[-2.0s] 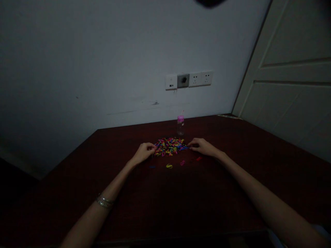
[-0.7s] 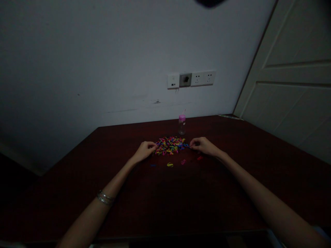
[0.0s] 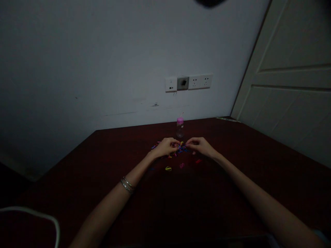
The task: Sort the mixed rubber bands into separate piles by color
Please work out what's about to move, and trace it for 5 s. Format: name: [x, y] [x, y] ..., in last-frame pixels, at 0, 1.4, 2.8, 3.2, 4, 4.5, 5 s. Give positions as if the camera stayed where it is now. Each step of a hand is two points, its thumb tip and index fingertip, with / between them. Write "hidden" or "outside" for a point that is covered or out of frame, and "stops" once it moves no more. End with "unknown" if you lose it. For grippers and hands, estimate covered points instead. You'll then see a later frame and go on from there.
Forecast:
red rubber band: [185, 145] [197, 153] hidden hidden hidden hidden hidden
yellow rubber band: hidden hidden hidden [151, 157] [152, 157] [158, 156] [169, 176]
left hand: [178, 149]/[181, 145] [184, 147]/[185, 145] [151, 148]/[153, 148] [149, 157]/[151, 156] [151, 156]/[153, 157] [157, 155]/[159, 157] [167, 169]/[169, 169]
right hand: [186, 146]/[186, 146] [201, 153]/[200, 153] [196, 150]/[196, 151] [193, 150]/[193, 151] [192, 151]/[192, 153] stops

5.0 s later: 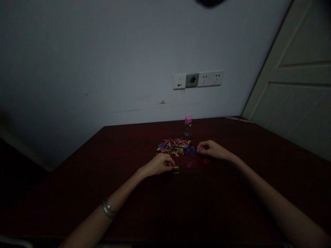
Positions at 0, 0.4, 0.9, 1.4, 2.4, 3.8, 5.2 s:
yellow rubber band: hidden hidden [177, 155] [180, 152] [176, 170] stops
left hand: [174, 168]/[175, 168] [163, 149]/[164, 151] [153, 145]/[155, 145] [154, 146]/[156, 147] [154, 156]/[156, 157] [158, 146]/[161, 147] [159, 148]/[161, 149]
right hand: [198, 152]/[198, 153] [193, 152]/[191, 152] [180, 156]/[180, 156] [183, 154]/[182, 155] [181, 170]/[178, 170] [179, 154]/[176, 154] [179, 149]/[179, 147]

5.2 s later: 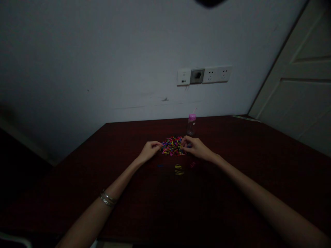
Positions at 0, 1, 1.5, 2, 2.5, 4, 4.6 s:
red rubber band: hidden hidden hidden hidden hidden [177, 153] [203, 152]
left hand: [161, 146]/[163, 147] [163, 148]/[164, 149] [180, 154]/[180, 154] [177, 153]/[179, 155] [176, 152]/[177, 154] [150, 136]/[151, 142] [152, 137]/[153, 143]
right hand: [182, 148]/[182, 146] [185, 155]/[186, 153] [199, 151]/[198, 152] [200, 151]/[198, 152] [200, 151]/[199, 153] [180, 154]/[179, 155] [207, 152]/[205, 153]

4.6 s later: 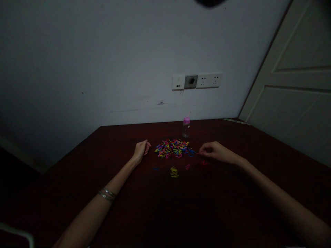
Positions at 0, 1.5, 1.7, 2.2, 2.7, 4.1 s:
red rubber band: [198, 154] [204, 162] hidden hidden hidden hidden
yellow rubber band: hidden hidden [157, 155] [158, 155] [156, 149] [155, 165]
left hand: [148, 140]/[150, 146] [156, 150]/[156, 151] [158, 155]/[157, 156] [158, 156]/[158, 157] [155, 149]/[155, 150] [165, 155]/[166, 156]
right hand: [201, 154]/[200, 155] [211, 154]/[208, 155] [210, 155]/[208, 156] [210, 155]/[208, 156] [211, 154]/[208, 155] [173, 157]/[169, 153]

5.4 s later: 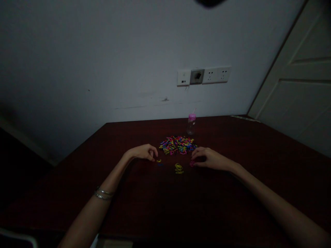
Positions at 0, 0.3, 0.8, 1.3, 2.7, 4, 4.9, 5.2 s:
yellow rubber band: [159, 161] [159, 161] [159, 160] [176, 164] hidden hidden hidden hidden
blue rubber band: hidden hidden hidden hidden [165, 144] [173, 154] [161, 163] [161, 163]
left hand: [154, 162]/[157, 159] [157, 163]/[159, 161] [155, 160]/[158, 161] [172, 165]/[174, 166] [164, 146]/[166, 143] [172, 155]/[172, 155] [163, 154]/[164, 156] [163, 147]/[163, 151]
right hand: [195, 166]/[192, 162] [195, 163]/[192, 158] [200, 152]/[197, 152] [201, 150]/[198, 151] [199, 152]/[199, 153] [191, 155]/[186, 153] [201, 152]/[200, 151] [200, 151]/[199, 152]

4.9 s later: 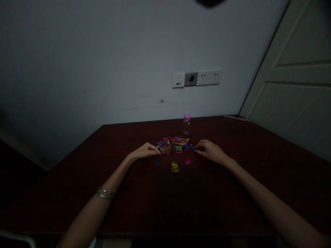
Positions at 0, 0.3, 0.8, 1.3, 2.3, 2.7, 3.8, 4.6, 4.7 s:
blue rubber band: hidden hidden [187, 148] [179, 158] [159, 164] [158, 163] hidden hidden hidden
yellow rubber band: hidden hidden hidden hidden hidden [164, 153] [174, 157] [176, 166] [176, 166]
left hand: [160, 153]/[160, 156] [159, 147]/[159, 151] [165, 148]/[165, 148] [177, 158]/[178, 157] [158, 162]/[159, 160] [164, 155]/[163, 153] [171, 158]/[172, 159] [170, 150]/[170, 154] [169, 149]/[169, 152]
right hand: [197, 151]/[195, 150] [196, 150]/[195, 151] [190, 150]/[189, 151] [183, 158]/[182, 159] [194, 148]/[192, 148] [194, 148]/[192, 148] [195, 147]/[193, 147] [198, 149]/[197, 149] [198, 148]/[198, 150]

